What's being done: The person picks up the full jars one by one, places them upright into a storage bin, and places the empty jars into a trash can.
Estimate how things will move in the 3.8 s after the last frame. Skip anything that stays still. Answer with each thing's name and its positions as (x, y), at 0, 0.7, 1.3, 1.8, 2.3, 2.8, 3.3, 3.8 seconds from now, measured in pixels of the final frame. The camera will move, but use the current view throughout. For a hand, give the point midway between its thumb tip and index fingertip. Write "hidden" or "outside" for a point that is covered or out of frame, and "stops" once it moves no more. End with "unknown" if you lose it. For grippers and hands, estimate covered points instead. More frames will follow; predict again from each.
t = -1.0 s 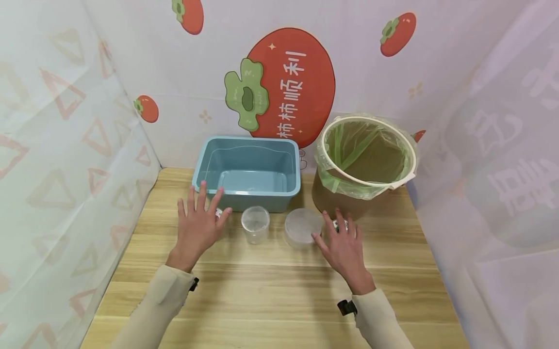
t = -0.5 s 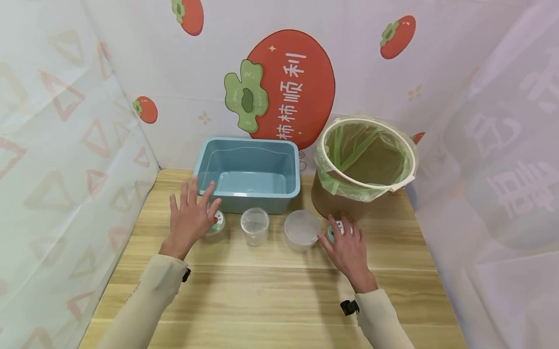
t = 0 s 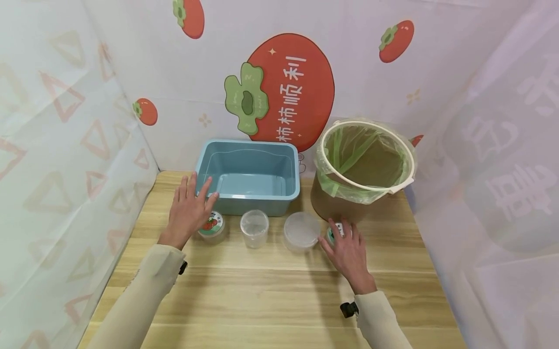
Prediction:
small jar with green and white label lid: (337, 234) (336, 234) (336, 236) (332, 233) (327, 228) (314, 212) (297, 197) (287, 183)
right hand: (326, 232) (329, 232) (331, 233) (325, 231) (320, 225) (305, 210) (289, 194) (278, 179)

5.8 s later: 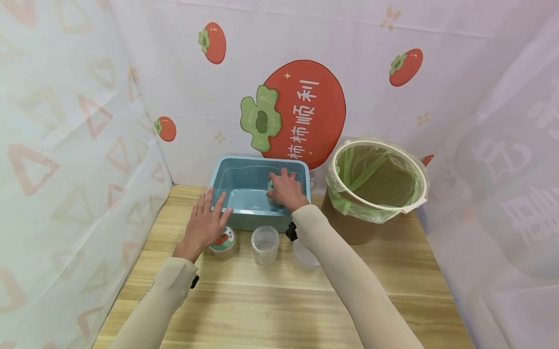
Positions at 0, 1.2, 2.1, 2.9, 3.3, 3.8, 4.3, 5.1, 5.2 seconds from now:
small jar with green and white label lid: (274, 186) (279, 198) hidden (285, 202) stops
right hand: (268, 186) (272, 201) (274, 203) (279, 196) (280, 198) (292, 207) (307, 214) (346, 212) (351, 211)

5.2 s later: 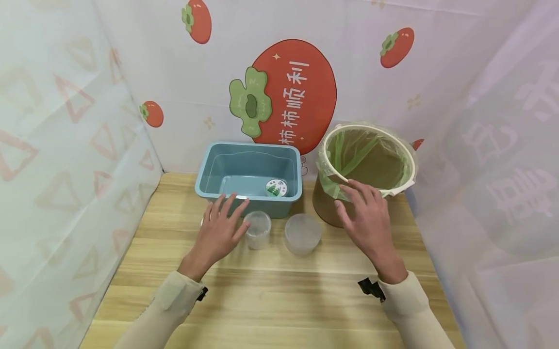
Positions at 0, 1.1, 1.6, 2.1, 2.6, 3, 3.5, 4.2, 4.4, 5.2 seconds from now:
narrow clear plastic jar: (258, 230) (258, 230) (258, 230) (260, 227) (262, 226) (269, 217) (286, 202) (320, 169) (331, 163) (360, 155)
left hand: (247, 213) (265, 226) (268, 229) (267, 229) (269, 228) (276, 220) (295, 203) (330, 171) (342, 165) (371, 157)
right hand: (341, 196) (384, 189) (380, 189) stops

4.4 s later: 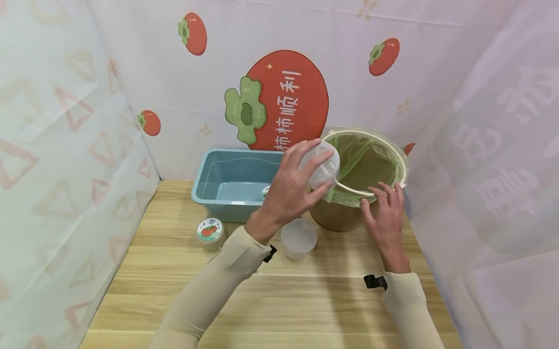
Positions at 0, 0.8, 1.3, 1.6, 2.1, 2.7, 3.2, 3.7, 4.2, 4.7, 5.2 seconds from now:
narrow clear plastic jar: (321, 166) (349, 158) (354, 161) (353, 165) (353, 171) hidden hidden hidden hidden hidden hidden
left hand: (332, 168) (360, 160) (365, 165) (363, 169) (362, 174) (358, 172) (334, 178) (303, 200) (267, 218) (233, 228) (221, 229)

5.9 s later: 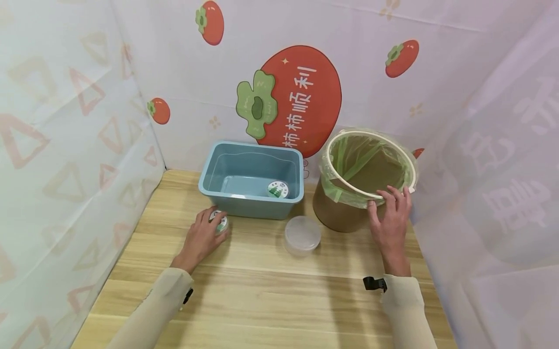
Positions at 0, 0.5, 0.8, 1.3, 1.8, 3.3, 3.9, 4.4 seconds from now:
small jar with red and green label lid: (218, 223) (221, 227) (227, 227) (246, 221) (277, 206) (366, 159) (369, 164) (360, 168)
left hand: (225, 224) (228, 227) (235, 228) (255, 224) (285, 211) (379, 158) (383, 166) (372, 170)

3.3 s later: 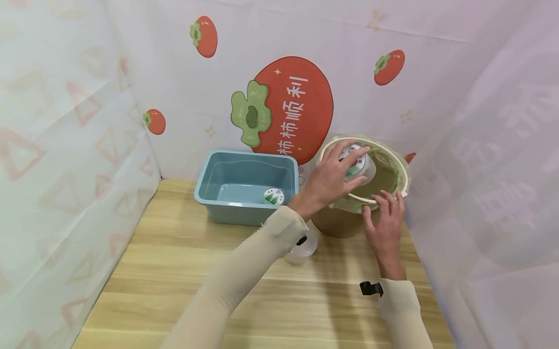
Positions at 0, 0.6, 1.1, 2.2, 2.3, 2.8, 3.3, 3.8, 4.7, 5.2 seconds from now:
small jar with red and green label lid: (357, 164) (361, 168) (353, 173) (351, 192) stops
left hand: (370, 163) (375, 170) (364, 174) (354, 181) (352, 183) (337, 208) (323, 234) (316, 245) (314, 247) (316, 243)

